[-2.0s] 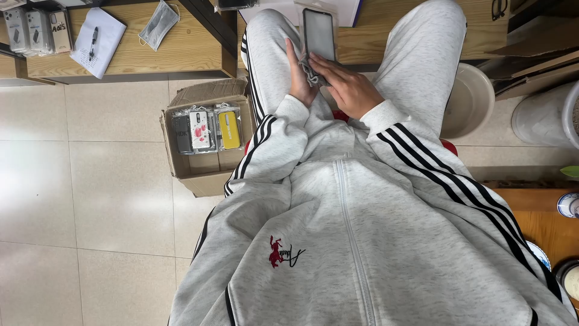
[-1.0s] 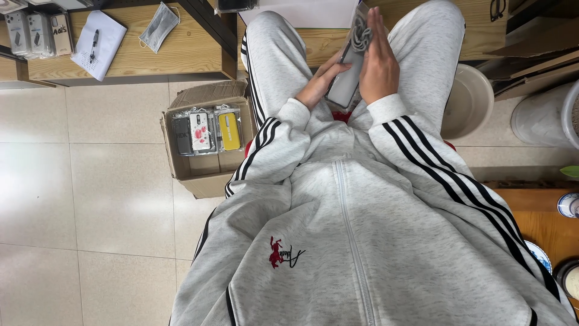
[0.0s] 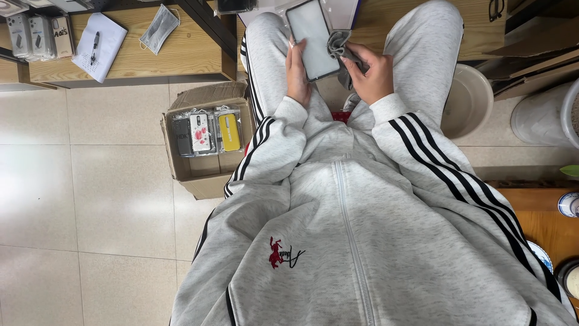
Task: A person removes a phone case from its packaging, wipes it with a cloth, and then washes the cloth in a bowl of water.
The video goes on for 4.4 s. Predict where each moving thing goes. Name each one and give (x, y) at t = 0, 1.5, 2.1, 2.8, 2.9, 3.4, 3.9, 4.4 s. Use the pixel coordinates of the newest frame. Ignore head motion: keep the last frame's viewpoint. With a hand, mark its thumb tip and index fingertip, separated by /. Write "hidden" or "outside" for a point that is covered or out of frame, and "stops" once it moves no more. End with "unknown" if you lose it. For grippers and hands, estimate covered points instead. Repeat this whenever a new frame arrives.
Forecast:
purple patterned phone case in plastic bag: (313, 40) (308, 43) (319, 40) (318, 42) (323, 44) (344, 60) (327, 47) (336, 48)
grey cloth: (342, 49) (331, 65) (359, 38) (330, 62) (333, 58) (362, 34) (330, 59) (322, 72)
left hand: (298, 44)/(301, 36) (292, 38)/(310, 37) (316, 40)/(321, 38) (307, 37)/(313, 29) (312, 41)/(318, 27) (334, 53)/(341, 45) (303, 39)/(326, 30) (315, 42)/(338, 41)
right hand: (342, 57)/(343, 45) (345, 69)/(334, 60) (361, 43)/(363, 31) (352, 66)/(331, 55) (354, 62)/(337, 49) (381, 47)/(367, 25) (344, 68)/(333, 55) (341, 72)/(322, 63)

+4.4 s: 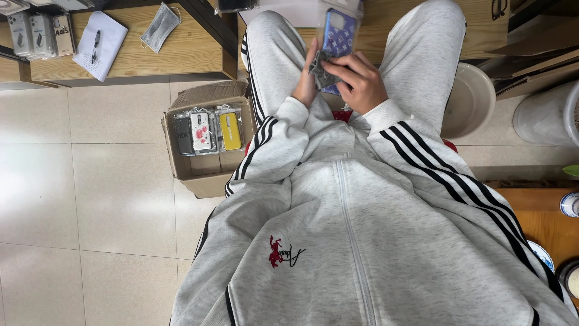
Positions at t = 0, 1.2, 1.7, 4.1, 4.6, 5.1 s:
purple patterned phone case in plastic bag: (337, 47) (327, 45) (307, 39) hidden outside outside
grey cloth: (323, 71) (318, 72) hidden (368, 35) outside (497, 31)
stack of bagged phone cases: (236, 5) (236, 5) (236, 5) (236, 5) outside outside
left hand: (315, 41)/(339, 40) (298, 47)/(317, 31) (291, 39)/(306, 32) unknown
right hand: (341, 71)/(323, 62) (334, 78)/(320, 66) (343, 71)/(328, 58) (372, 36)/(373, 23) outside (503, 23)/(506, 36)

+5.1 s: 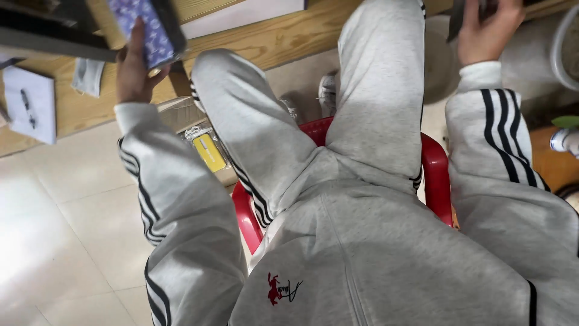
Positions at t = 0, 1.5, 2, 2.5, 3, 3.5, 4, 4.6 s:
purple patterned phone case in plastic bag: (145, 27) outside outside outside (77, 106) (47, 201) (123, 165) (163, 136)
stack of bagged phone cases: (166, 29) outside outside (212, 9) (165, 100) (160, 187) (170, 162) (189, 139)
yellow phone case in plastic bag: (209, 152) (209, 152) (209, 152) (209, 152) (209, 152) (209, 152) (197, 154) (210, 147)
left hand: (140, 25)/(140, 41) outside outside unknown

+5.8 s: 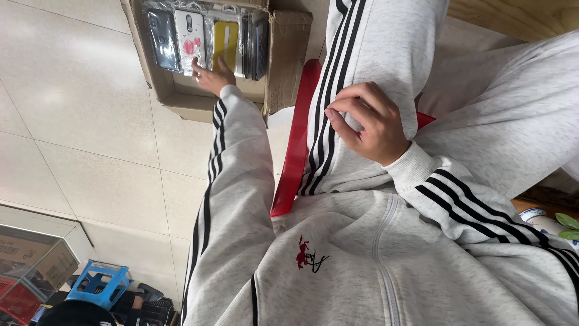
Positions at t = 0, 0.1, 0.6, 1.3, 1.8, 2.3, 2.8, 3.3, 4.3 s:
yellow phone case in plastic bag: (224, 45) (226, 51) (226, 47) (229, 46) (228, 47) (228, 44) (244, 49) hidden hidden
left hand: (218, 57)/(195, 58) (218, 63)/(196, 62) (223, 62)/(231, 74) (246, 60)/(250, 69) (236, 69)/(233, 83) (235, 61)/(228, 72) (256, 74)/(257, 77) (537, 73)/(537, 54) outside
right hand: (329, 108)/(333, 112) (330, 109)/(331, 113) (330, 107)/(330, 112) (332, 106)/(332, 111) (334, 104)/(334, 110) (338, 104)/(338, 111) (442, 127)/(440, 124) (561, 135)/(557, 139) (551, 116)/(555, 109)

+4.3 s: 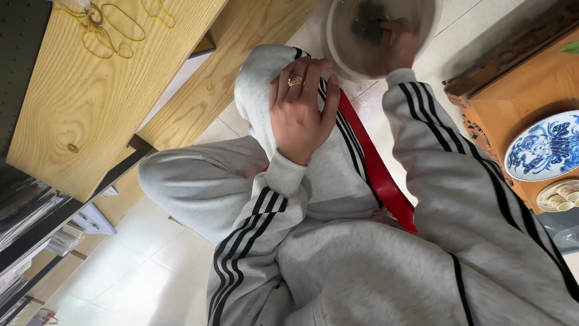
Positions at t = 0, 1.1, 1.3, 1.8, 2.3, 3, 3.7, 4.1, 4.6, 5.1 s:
grey cloth: (369, 24) (367, 50) (367, 52) (364, 54) (380, 32) (387, 26) (381, 30) (386, 32) (392, 24) (390, 26)
right hand: (385, 31)/(380, 25) (368, 60)/(381, 34) (365, 62)/(382, 44) (356, 61)/(369, 51) (378, 34)/(372, 25) (379, 13)/(380, 35) (384, 17)/(382, 11) (375, 26)/(380, 20) (382, 8)/(377, 33) (398, 8)/(386, 32)

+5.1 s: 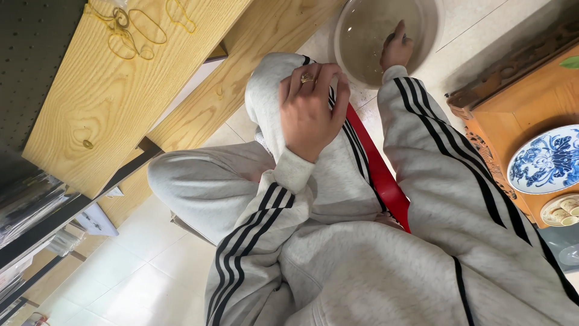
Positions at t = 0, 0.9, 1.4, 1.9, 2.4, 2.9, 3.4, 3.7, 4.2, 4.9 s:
grey cloth: (394, 39) (404, 49) (430, 33) (417, 49) (432, 43) (420, 47) (423, 67) (419, 63) (412, 57) (403, 49)
left hand: (341, 79)/(339, 79) (376, 57)/(371, 37) (379, 23)/(378, 19) (417, 27)/(428, 25) (412, 47)/(402, 26) (382, 60)/(412, 35) (428, 74)/(431, 49) (414, 65)/(408, 39) (381, 55)/(388, 59) (378, 50)/(393, 27)
right hand: (402, 22)/(391, 44) (425, 42)/(432, 18) (493, 34)/(488, 23) (432, 60)/(420, 47) (456, 44)/(454, 47) (473, 20)/(445, 45) (409, 86)/(418, 85) (400, 75)/(398, 70) (403, 52)/(399, 41) (405, 58)/(405, 22)

